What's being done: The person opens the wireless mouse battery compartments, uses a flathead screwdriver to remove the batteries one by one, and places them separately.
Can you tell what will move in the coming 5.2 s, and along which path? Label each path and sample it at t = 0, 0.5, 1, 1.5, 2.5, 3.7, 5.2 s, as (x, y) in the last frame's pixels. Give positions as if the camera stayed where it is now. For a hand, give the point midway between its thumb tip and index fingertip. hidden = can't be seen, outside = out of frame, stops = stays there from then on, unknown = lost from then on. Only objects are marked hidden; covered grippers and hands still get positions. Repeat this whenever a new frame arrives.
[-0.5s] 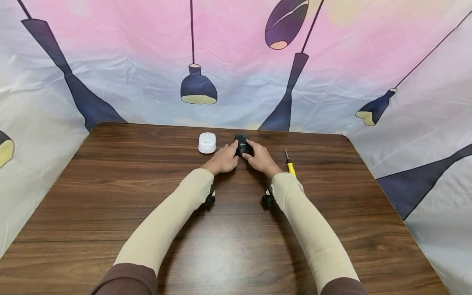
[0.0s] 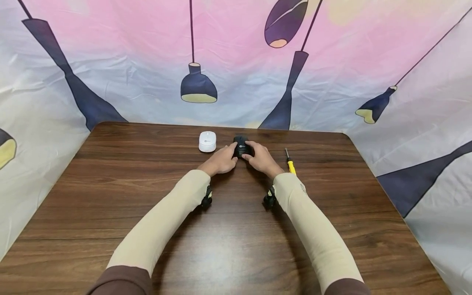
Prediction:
black wireless mouse: (242, 147) (239, 151) (239, 153) (237, 157) (235, 165) (234, 172) (234, 171)
left hand: (231, 149) (230, 153) (229, 155) (228, 159) (227, 168) (225, 176) (226, 173)
right hand: (238, 147) (236, 152) (235, 156) (233, 161) (232, 167) (231, 174) (231, 171)

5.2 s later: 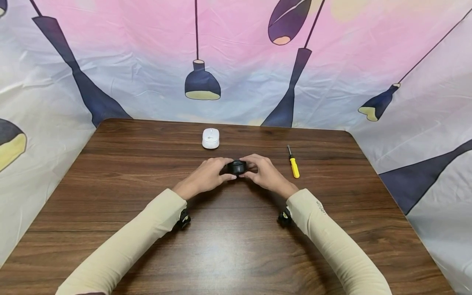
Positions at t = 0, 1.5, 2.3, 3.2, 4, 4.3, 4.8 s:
left hand: (229, 169) (230, 158) (230, 157) (228, 157) (229, 158) (227, 159) (227, 166)

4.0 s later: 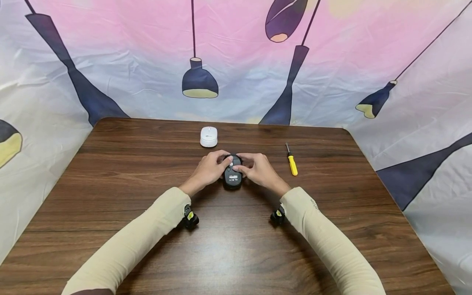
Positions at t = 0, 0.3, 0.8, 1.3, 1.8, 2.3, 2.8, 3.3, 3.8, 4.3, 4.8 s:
black battery cover: (235, 160) (234, 159) (235, 159) (234, 159) (234, 158) (234, 158) (236, 155) (241, 149) (247, 150) (248, 148) (247, 146)
left hand: (227, 157) (225, 157) (225, 164) stops
right hand: (228, 162) (229, 161) (229, 161) (230, 161) (231, 160) (231, 159) (234, 156) (239, 149) (244, 149) (244, 146) (244, 145)

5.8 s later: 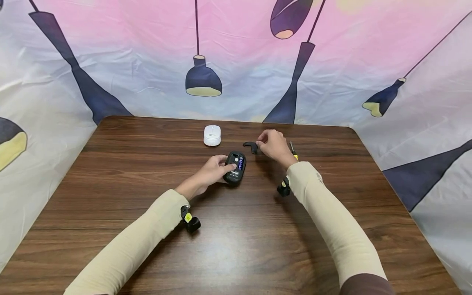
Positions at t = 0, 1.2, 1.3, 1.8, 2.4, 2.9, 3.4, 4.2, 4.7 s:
yellow-handled screwdriver: (295, 156) (295, 156) (296, 160) (295, 158) (295, 158) (294, 150) (289, 144) (279, 142) (270, 145)
right hand: (252, 141) (287, 158) (289, 160) (290, 167) (292, 166) (292, 157) (289, 149) (278, 139) (269, 141)

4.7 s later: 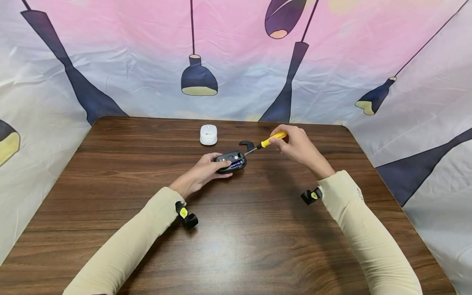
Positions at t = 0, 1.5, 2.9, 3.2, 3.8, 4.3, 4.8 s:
yellow-handled screwdriver: (266, 143) (263, 152) (265, 162) stops
right hand: (265, 140) (264, 150) (265, 162) stops

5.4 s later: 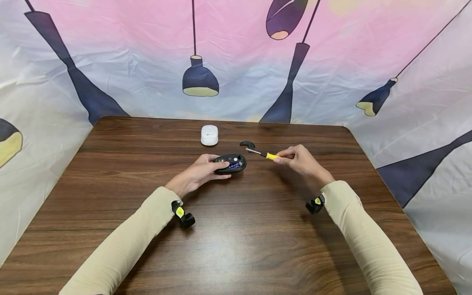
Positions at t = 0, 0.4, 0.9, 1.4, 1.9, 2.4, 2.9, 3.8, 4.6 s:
yellow-handled screwdriver: (269, 156) (274, 149) (278, 150) stops
right hand: (270, 160) (274, 156) (275, 158) (275, 160) (274, 160) (274, 157) (260, 159) (235, 165) (234, 165)

